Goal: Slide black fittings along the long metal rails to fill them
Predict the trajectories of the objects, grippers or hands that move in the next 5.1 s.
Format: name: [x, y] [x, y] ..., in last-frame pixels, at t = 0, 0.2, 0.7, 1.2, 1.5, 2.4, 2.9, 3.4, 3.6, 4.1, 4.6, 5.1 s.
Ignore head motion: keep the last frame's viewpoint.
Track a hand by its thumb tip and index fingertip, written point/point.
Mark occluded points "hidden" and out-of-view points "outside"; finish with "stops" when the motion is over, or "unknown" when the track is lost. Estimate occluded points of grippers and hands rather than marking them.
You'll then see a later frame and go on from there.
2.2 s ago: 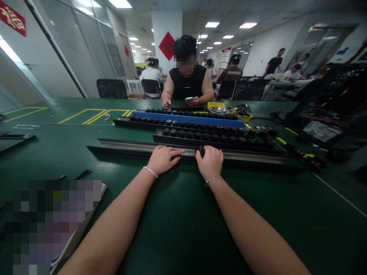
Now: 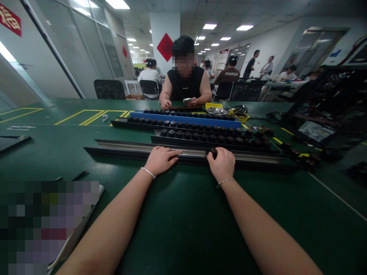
black socket fitting: [213, 152] [215, 152] [219, 153] [222, 153] [225, 153] [236, 153] [240, 154] [243, 154] [245, 154] [252, 154] [254, 156] [258, 156]
right hand: [211, 153]/[213, 150] [213, 153]/[215, 150] [216, 154]/[218, 151] [220, 154]/[221, 152] [223, 154]/[224, 153] [232, 154]/[234, 155] [235, 155]/[238, 155] [238, 154]/[242, 156] [240, 155]/[244, 156] [246, 155]/[251, 155] [247, 156]/[252, 157] [251, 157]/[256, 158]

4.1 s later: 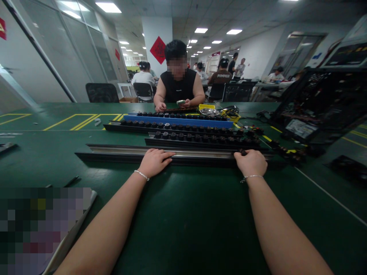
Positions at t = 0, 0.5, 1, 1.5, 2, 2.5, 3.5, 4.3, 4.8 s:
black socket fitting: [243, 153] [245, 154] [249, 154] [253, 155] [257, 155] [261, 155] [270, 156] [274, 157] [279, 157]
right hand: [238, 153]/[243, 154] [239, 155]/[244, 155] [242, 155]/[247, 156] [248, 155]/[253, 156] [251, 155]/[255, 156] [255, 155]/[260, 155] [264, 156]/[268, 156] [269, 156]/[275, 156] [274, 157]/[280, 156]

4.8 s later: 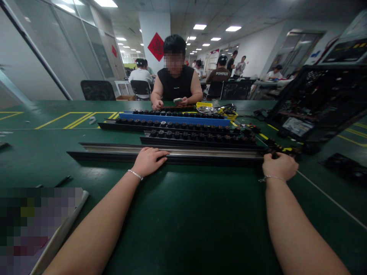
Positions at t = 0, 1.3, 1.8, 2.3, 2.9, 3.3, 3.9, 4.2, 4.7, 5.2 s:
black socket fitting: [275, 155] hidden [294, 157] [314, 170] hidden hidden hidden hidden hidden hidden
long empty black metal rail: [176, 156] [176, 156] [176, 156] [176, 156] [176, 156] [176, 156] [174, 153] [177, 150] [172, 142] [174, 144]
black metal rail with sockets: [198, 139] [198, 139] [198, 139] [198, 139] [197, 138] [193, 139] [190, 136] [185, 127] [172, 147] [167, 162]
left hand: [166, 158]/[168, 154] [166, 158]/[168, 154] [166, 158]/[167, 154] [166, 158]/[167, 154] [166, 158]/[168, 154] [165, 157]/[170, 153] [166, 156]/[170, 153] [169, 153]/[171, 150] [178, 172]/[182, 169] [174, 168]/[172, 151]

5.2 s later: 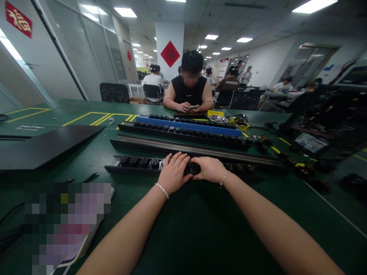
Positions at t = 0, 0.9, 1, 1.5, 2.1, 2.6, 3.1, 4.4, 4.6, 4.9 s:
left hand: [191, 174]/[190, 158] [191, 169]/[193, 156] [191, 170]/[196, 159] [189, 170]/[195, 158] [188, 171]/[196, 159] [187, 171]/[195, 160] [186, 171]/[194, 160] [192, 176]/[200, 168] stops
right hand: [194, 179]/[191, 163] [237, 160]/[241, 157] [249, 161]/[252, 163] [239, 161]/[240, 167] [231, 163]/[239, 163] [233, 164]/[241, 161] [234, 165]/[242, 161] [238, 165]/[246, 162] stops

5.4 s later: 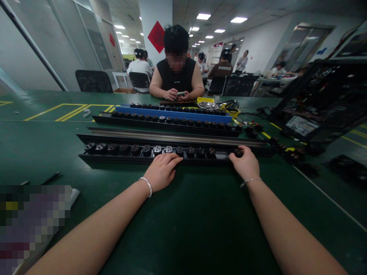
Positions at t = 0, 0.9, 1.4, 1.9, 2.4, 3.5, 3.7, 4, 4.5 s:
black socket fitting: [239, 152] [241, 152] [244, 152] [247, 152] [283, 156] [271, 145] [274, 148] hidden hidden
right hand: [232, 153]/[238, 147] [234, 154]/[238, 149] [237, 154]/[241, 149] [239, 154]/[243, 150] [271, 157]/[280, 156] [265, 148]/[270, 146] [269, 150]/[276, 148] [264, 142]/[267, 138] [209, 154]/[211, 149]

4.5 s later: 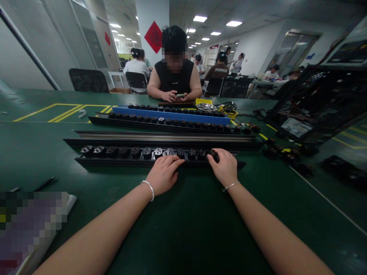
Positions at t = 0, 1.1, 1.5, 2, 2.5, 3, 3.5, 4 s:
black socket fitting: [214, 154] [222, 155] [225, 156] [227, 156] [230, 156] [233, 156] [235, 155] [237, 155]
right hand: [210, 156]/[211, 151] [217, 155]/[220, 151] [219, 155]/[221, 152] [222, 156]/[224, 153] [223, 156]/[228, 156] [227, 156]/[231, 157] [229, 156]/[234, 156] [231, 155]/[236, 155]

